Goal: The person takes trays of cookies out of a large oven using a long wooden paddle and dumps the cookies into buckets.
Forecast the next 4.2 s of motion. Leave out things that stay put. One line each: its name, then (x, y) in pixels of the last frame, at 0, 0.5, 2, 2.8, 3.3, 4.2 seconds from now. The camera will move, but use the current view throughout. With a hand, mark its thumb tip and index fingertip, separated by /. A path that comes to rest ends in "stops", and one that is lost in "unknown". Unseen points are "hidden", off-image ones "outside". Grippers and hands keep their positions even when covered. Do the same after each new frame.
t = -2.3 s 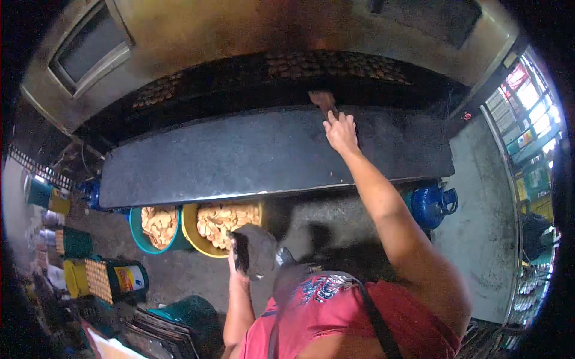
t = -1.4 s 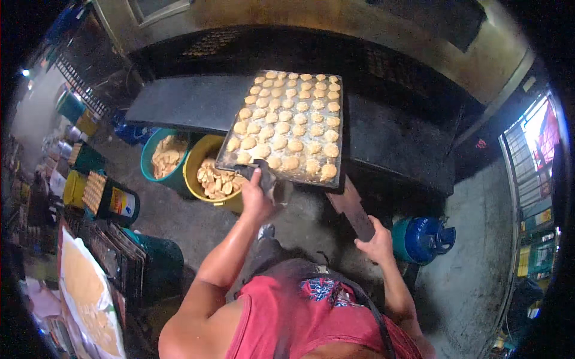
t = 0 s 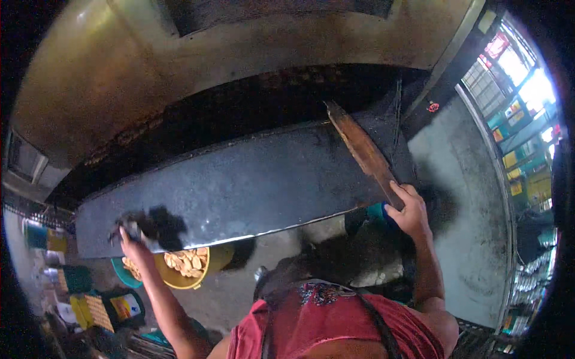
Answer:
long wooden paddle: (363, 151) (364, 144) (325, 132) (328, 144) (365, 205) (379, 210)
dark cloth rag: (135, 229) (256, 330) (270, 294) (280, 136) (359, 239) (269, 307)
metal tray of cookies: (301, 79) (301, 79) (268, 94) (261, 93) (300, 185) (327, 234)
left hand: (122, 228)/(127, 225) (263, 324)/(256, 319) (253, 281)/(266, 272) (266, 120)/(272, 123) (358, 229)/(351, 230) (259, 303)/(268, 291)
right hand: (390, 208)/(395, 182) (388, 189)/(392, 166) (337, 169)/(340, 153) (347, 191)/(349, 174) (381, 233)/(380, 218) (405, 232)/(407, 211)

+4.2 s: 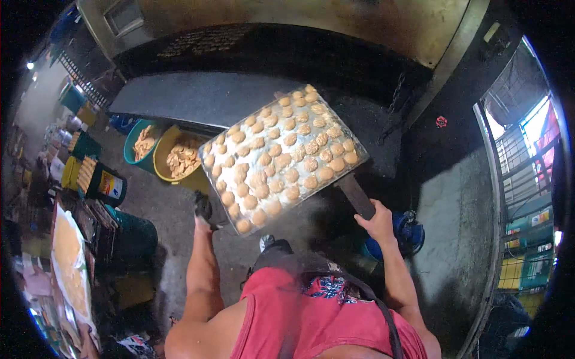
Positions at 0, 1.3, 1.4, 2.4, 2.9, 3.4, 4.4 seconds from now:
long wooden paddle: (341, 178) (320, 126) (323, 125) (237, 294) (228, 309) (249, 309) (251, 291)
dark cloth rag: (206, 209) (249, 66) (253, 69) (254, 288) (256, 297) (280, 302) (284, 293)
metal tray of cookies: (280, 157) (254, 42) (264, 37) (264, 37) (264, 37) (264, 37) hidden
left hand: (201, 199)/(215, 196) (243, 54)/(247, 58) (241, 59)/(246, 64) (236, 286)/(242, 279) (240, 296)/(248, 301) (262, 296)/(272, 305) (267, 284)/(269, 289)
right hand: (358, 216)/(370, 199) (356, 179)/(368, 160) (359, 179)/(371, 159) (475, 47)/(486, 38) unknown

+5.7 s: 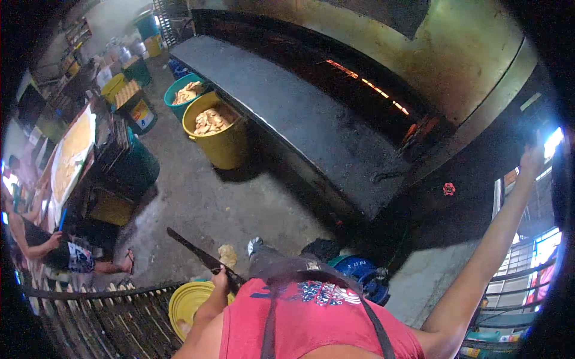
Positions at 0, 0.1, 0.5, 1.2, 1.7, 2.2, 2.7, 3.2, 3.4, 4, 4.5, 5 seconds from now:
long wooden paddle: (205, 257) (205, 257) (203, 253) (183, 196) (278, 66) (292, 61) (262, 39) (237, 39) (229, 50) (228, 76) (221, 97) (222, 107)
dark cloth rag: (232, 279) (232, 279) (230, 275) (205, 219) (169, 168) (163, 146) (166, 111) (151, 103) (159, 95) (179, 91) (184, 89) (182, 106)
shiny metal tray of cookies: hidden hidden hidden (310, 43) (310, 43) (310, 43) (310, 43) (309, 40) (299, 46) (280, 54) (260, 66) (250, 82)
left hand: (223, 264)/(223, 271) (223, 264)/(223, 270) (224, 261)/(224, 265) (185, 200)/(191, 201) (162, 153)/(172, 159) (156, 135)/(164, 140) (163, 99)/(169, 105) (146, 95)/(156, 95) (157, 83)/(167, 86) (174, 76)/(187, 81) (179, 75)/(188, 79) (178, 96)/(183, 99)
right hand: (529, 141)/(536, 129) (529, 140)/(536, 130) (529, 139)/(535, 132) (298, 175)/(297, 149) (283, 107)/(292, 89) (294, 85)/(303, 75) (259, 48)/(268, 44) (228, 56)/(237, 51) (218, 73)/(227, 66) (214, 112)/(223, 102) (215, 133)/(221, 119) (215, 135)/(228, 119)

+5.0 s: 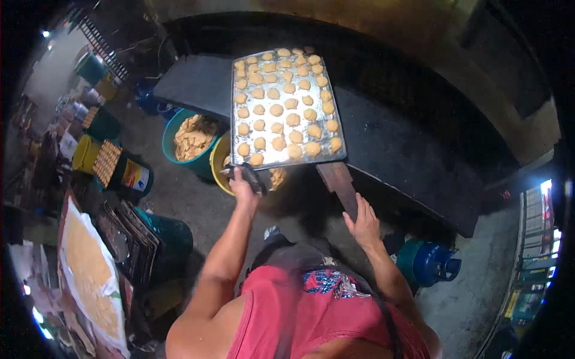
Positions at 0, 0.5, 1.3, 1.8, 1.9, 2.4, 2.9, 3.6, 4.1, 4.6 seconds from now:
long wooden paddle: (334, 175) (320, 159) (331, 193) (325, 195) (324, 195) (315, 201) (225, 187) (163, 153) (158, 130) (160, 96)
dark cloth rag: (251, 179) (213, 188) (248, 184) (246, 191) (236, 194) (240, 189) (158, 221) (142, 188) (137, 153) (142, 124)
shiny metal tray of cookies: (284, 108) (285, 100) (269, 121) (262, 125) (262, 125) (260, 129) (175, 153) (133, 149) (136, 125) (137, 112)
left hand: (239, 167)/(243, 167) (195, 176)/(210, 174) (240, 173)/(244, 170) (232, 184)/(238, 180) (221, 186)/(230, 181) (232, 181)/(234, 180) (156, 215)/(156, 210) (127, 185)/(130, 182) (128, 153)/(130, 150) (132, 128)/(134, 127)
right hand: (345, 214)/(358, 193) (346, 214)/(361, 191) (358, 233)/(366, 214) (352, 232)/(361, 214) (352, 233)/(360, 214) (335, 237)/(344, 218) (249, 216)/(254, 194) (188, 171)/(191, 156) (176, 144)/(179, 130) (177, 94)/(179, 85)

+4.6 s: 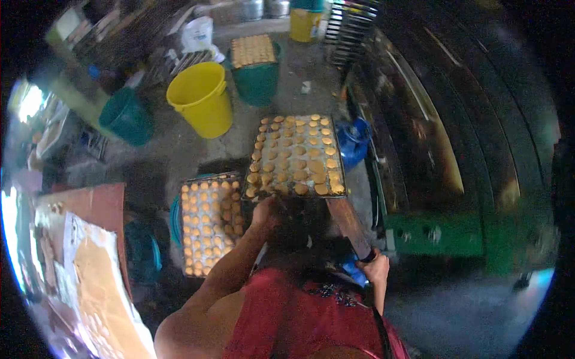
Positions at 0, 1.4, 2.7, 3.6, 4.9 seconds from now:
long wooden paddle: (343, 215) (306, 142) outside hidden hidden
dark cloth rag: (289, 215) (237, 158) outside outside outside
shiny metal tray of cookies: (295, 156) (199, 115) hidden hidden hidden
left hand: (274, 199)/(277, 197) (236, 157)/(230, 160) outside outside outside
right hand: (360, 263)/(372, 248) (336, 144)/(336, 144) (242, 341)/(228, 343) unknown

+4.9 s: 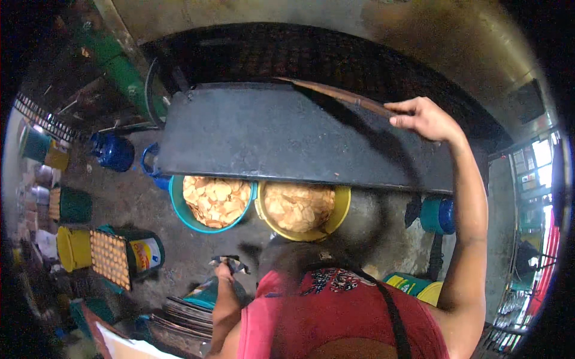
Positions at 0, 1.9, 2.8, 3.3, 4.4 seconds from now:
long wooden paddle: (340, 95) (353, 145) (389, 189) (399, 194) (383, 165)
dark cloth rag: (231, 265) (268, 97) (309, 184) (305, 264) (311, 226)
metal tray of cookies: (274, 59) (366, 90) (377, 133) (375, 177) (359, 170)
left hand: (225, 258)/(229, 258) (254, 82)/(264, 83) (307, 166)/(296, 164) (298, 251)/(300, 243) (302, 225)/(301, 216)
right hand: (394, 128)/(390, 110) (372, 208)/(376, 189) (408, 224)/(409, 207) (412, 235)/(421, 212) (402, 195)/(398, 171)

